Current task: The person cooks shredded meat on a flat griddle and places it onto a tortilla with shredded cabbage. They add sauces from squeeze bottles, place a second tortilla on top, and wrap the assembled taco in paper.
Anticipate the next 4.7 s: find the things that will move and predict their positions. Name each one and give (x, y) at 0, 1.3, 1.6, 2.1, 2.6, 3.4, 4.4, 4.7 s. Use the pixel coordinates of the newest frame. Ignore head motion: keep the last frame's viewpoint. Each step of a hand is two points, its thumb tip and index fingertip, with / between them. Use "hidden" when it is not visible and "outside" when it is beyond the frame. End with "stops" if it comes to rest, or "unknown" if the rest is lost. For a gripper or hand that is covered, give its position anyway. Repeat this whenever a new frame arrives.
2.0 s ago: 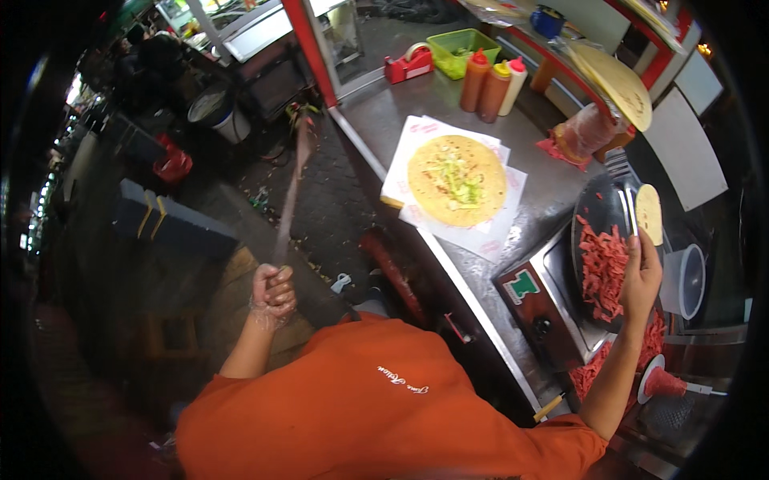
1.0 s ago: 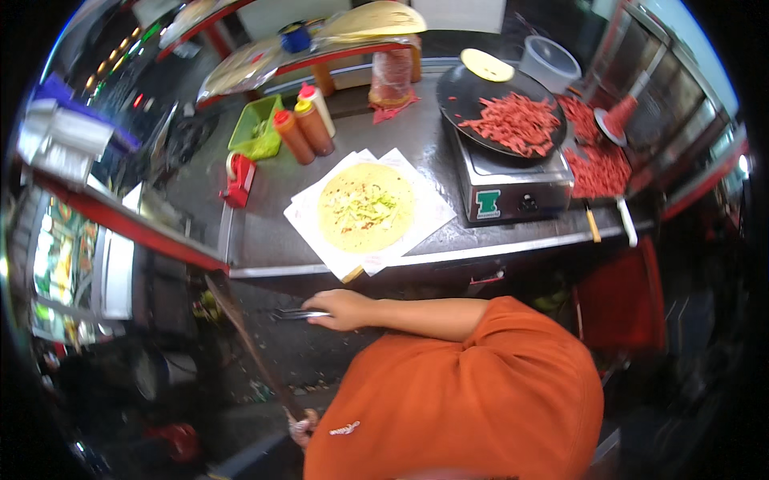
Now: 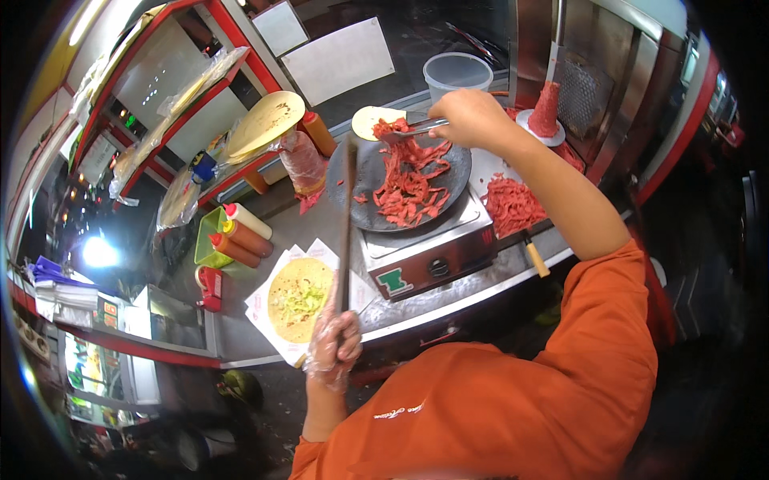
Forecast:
long wooden spatula: (347, 228) (342, 232) (359, 243) (336, 248) (333, 234) (374, 243) (344, 236) (330, 232)
metal tongs: (415, 127) (432, 190) (466, 158) (450, 158) (454, 156) (437, 156) (424, 148) (472, 134)
batch of shredded red meat: (408, 178) (405, 174) (404, 174) (395, 177) (394, 167) (401, 173) stops
left hand: (349, 317)/(336, 281) (353, 319)/(339, 291) (366, 323)/(356, 292) (333, 329)/(329, 300) (338, 317)/(329, 288) (381, 341)/(373, 306) (340, 322)/(338, 294) (337, 306)/(330, 279)
right hand: (436, 137)/(443, 127) (462, 201)/(458, 182) (480, 145)/(493, 161) (480, 167)/(476, 141) (477, 165)/(476, 156) (457, 164)/(460, 149) (436, 149)/(434, 137) (476, 130)/(488, 141)

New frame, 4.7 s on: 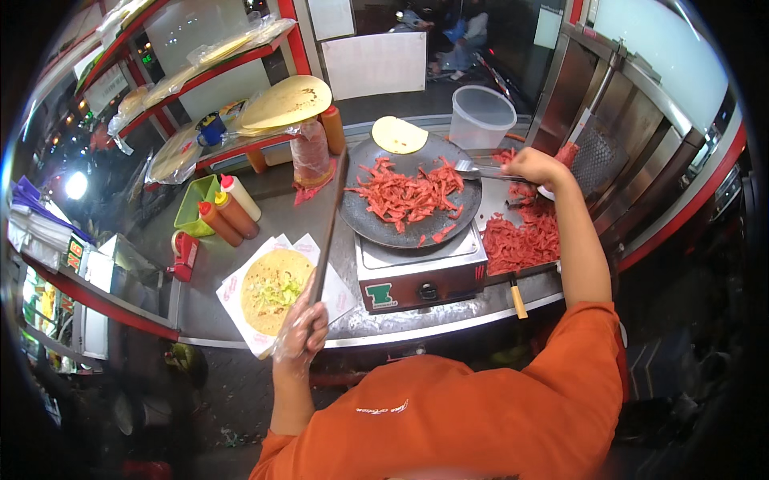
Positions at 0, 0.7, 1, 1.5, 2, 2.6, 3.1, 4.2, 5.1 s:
long wooden spatula: (329, 232) (352, 247) (339, 218) (348, 231) (332, 231) (320, 236) (359, 236) (347, 240) (368, 257)
metal tongs: (487, 172) (452, 187) (465, 175) (439, 165) (478, 169) (444, 186) (446, 165) (446, 171) (488, 184)
left hand: (322, 308)/(316, 278) (335, 336)/(334, 306) (320, 313)/(317, 279) (321, 321)/(325, 286) (316, 315)/(315, 284) (311, 324)/(303, 295) (330, 319)/(334, 285) (319, 323)/(321, 291) (366, 346)/(354, 311)
right hand: (492, 169)/(499, 182) (479, 198)/(474, 183) (471, 184)/(476, 180) (445, 167)/(443, 152) (492, 176)/(494, 181) (464, 200)/(460, 177) (462, 175)/(471, 170) (466, 184)/(469, 171) (504, 181)/(519, 192)

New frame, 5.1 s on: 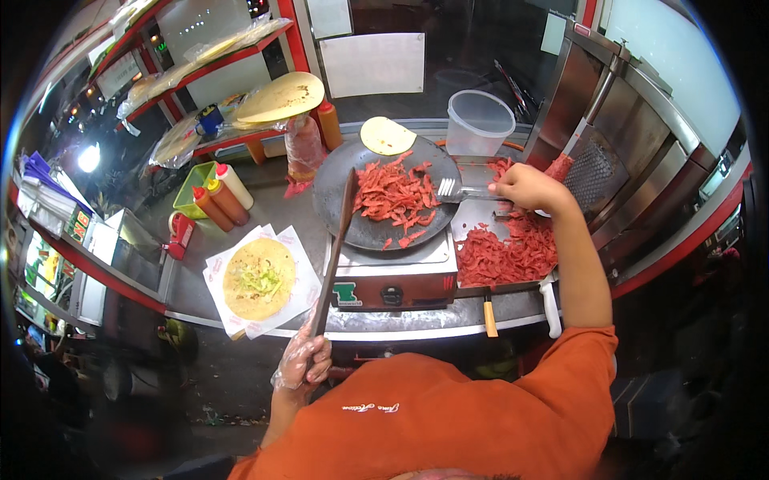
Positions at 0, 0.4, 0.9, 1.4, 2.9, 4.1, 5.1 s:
long wooden spatula: (335, 254) (310, 227) (325, 234) (314, 224) (320, 248) (318, 217) (309, 226)
metal tongs: (471, 192) (416, 167) (443, 202) (425, 169) (458, 199) (459, 211) (457, 216)
batch of shredded red meat: (395, 193) (400, 185) (404, 184) (402, 184) (369, 203) (400, 195) (460, 180)
left hand: (320, 340)/(318, 305) (281, 307)/(287, 280) (290, 311)/(299, 282) (280, 300)/(288, 272) (286, 324)/(297, 289) (285, 287)/(291, 261) (318, 315)/(294, 285)
right hand: (487, 190)/(504, 203) (439, 182)/(444, 164) (461, 215)/(470, 208) (440, 193)/(452, 185) (462, 239)/(470, 225) (458, 228)/(465, 206) (458, 254)/(463, 233)

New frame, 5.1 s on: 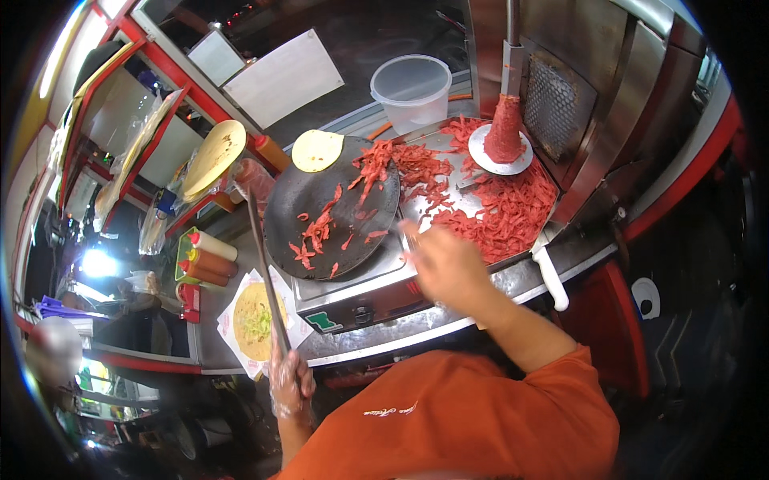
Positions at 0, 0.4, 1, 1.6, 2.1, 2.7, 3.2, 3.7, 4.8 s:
long wooden spatula: (266, 274) (341, 268) (358, 247) (339, 258) (279, 224) (242, 307) (237, 291) (223, 304) (214, 296)
metal tongs: (396, 216) (394, 201) (400, 192) (411, 199) (338, 144) (446, 128) (413, 156) (354, 118) (378, 166)
small tortilla: (317, 150) (317, 150) (317, 150) (317, 150) (314, 150) (405, 134) (353, 175) (315, 137) (329, 178)
batch of shredded red meat: (390, 174) (383, 174) (403, 164) (424, 177) stops
left hand: (295, 353)/(275, 328) (355, 361)/(342, 329) (363, 325)/(353, 290) (345, 344)/(331, 310) (284, 282)/(281, 259) (245, 385)/(247, 356) (231, 364)/(243, 332) (228, 380)/(233, 350) (223, 382)/(226, 349)
right hand: (410, 258)/(411, 231) (403, 225)/(402, 199) (420, 212)/(419, 189) (438, 220)/(434, 197) (349, 146)/(360, 156) (466, 140)/(463, 128) (432, 162)/(437, 152) (375, 123)/(381, 107) (396, 171)/(395, 160)

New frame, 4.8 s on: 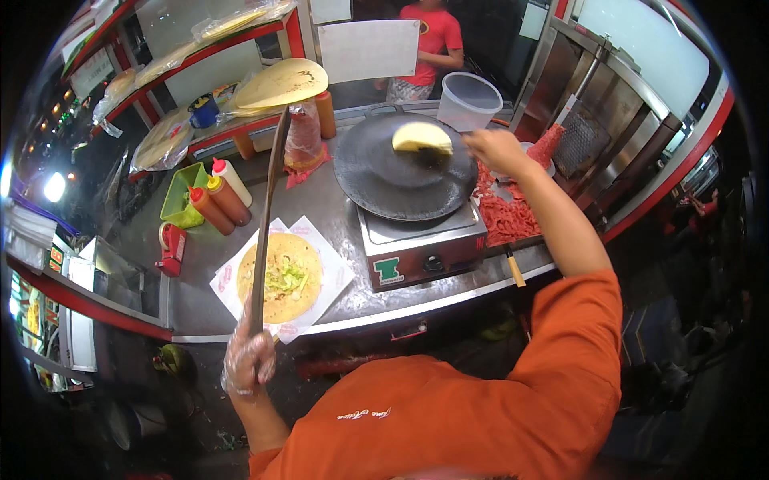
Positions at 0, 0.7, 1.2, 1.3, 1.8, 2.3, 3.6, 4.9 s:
long wooden spatula: (266, 222) (234, 245) (242, 264) (245, 264) (302, 211) (251, 225) (444, 190) (524, 212)
metal tongs: (454, 145) (470, 165) (475, 124) (455, 141) (410, 140) (428, 202) (542, 219) (476, 169)
small tortilla: (422, 139) (415, 158) (395, 154) (391, 157) (378, 161) (399, 199) (403, 142) (403, 142)
left hand: (259, 338)/(253, 297) (232, 363)/(230, 319) (237, 370)/(236, 331) (242, 369)/(240, 330) (287, 332)/(280, 293) (268, 350)/(245, 310) (429, 286)/(404, 253) (377, 380)/(372, 372)
right hand: (470, 153)/(468, 145) (497, 180)/(491, 165) (474, 139)/(482, 134) (458, 156)/(464, 144) (427, 143)/(426, 150) (452, 205)/(441, 196) (551, 243)/(547, 229) (486, 186)/(491, 180)

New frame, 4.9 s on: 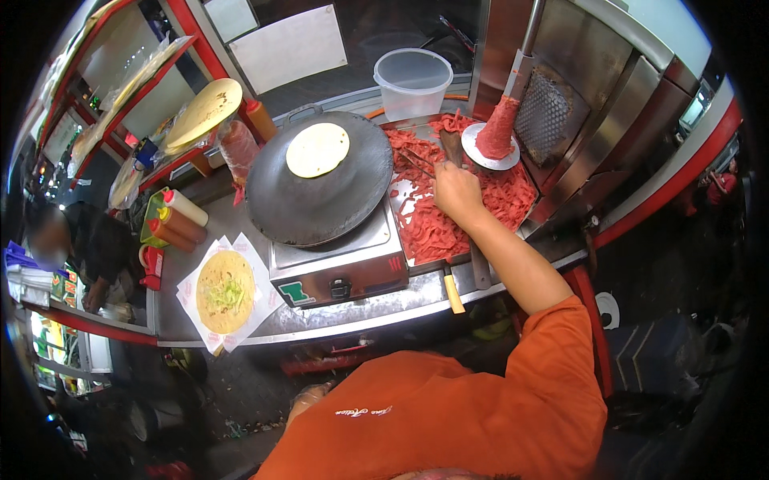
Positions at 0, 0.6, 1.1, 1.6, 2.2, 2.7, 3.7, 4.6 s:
metal tongs: (421, 163) (430, 148) (414, 160) (369, 123) (341, 116) (438, 144) (441, 124) (254, 301)
small tortilla: (317, 150) (317, 150) (317, 150) (317, 150) (308, 136) (298, 157) stops
batch of shredded red meat: (410, 158) (410, 158) (410, 158) (410, 158) (410, 158) (410, 158) (403, 148) (203, 312)
left hand: (333, 385)/(331, 376) (293, 394)/(296, 392) (294, 386)/(299, 387) (316, 380)/(322, 380) (314, 366)/(317, 367) (313, 382)/(316, 382) (260, 376)/(275, 368) (239, 322)/(219, 292)
right hand: (434, 182)/(441, 175) (442, 166)/(448, 164) (427, 167)/(436, 183) (383, 135)/(387, 118) (352, 121)/(365, 126) (445, 158)/(447, 149) (447, 141)/(453, 137) (274, 320)/(267, 298)

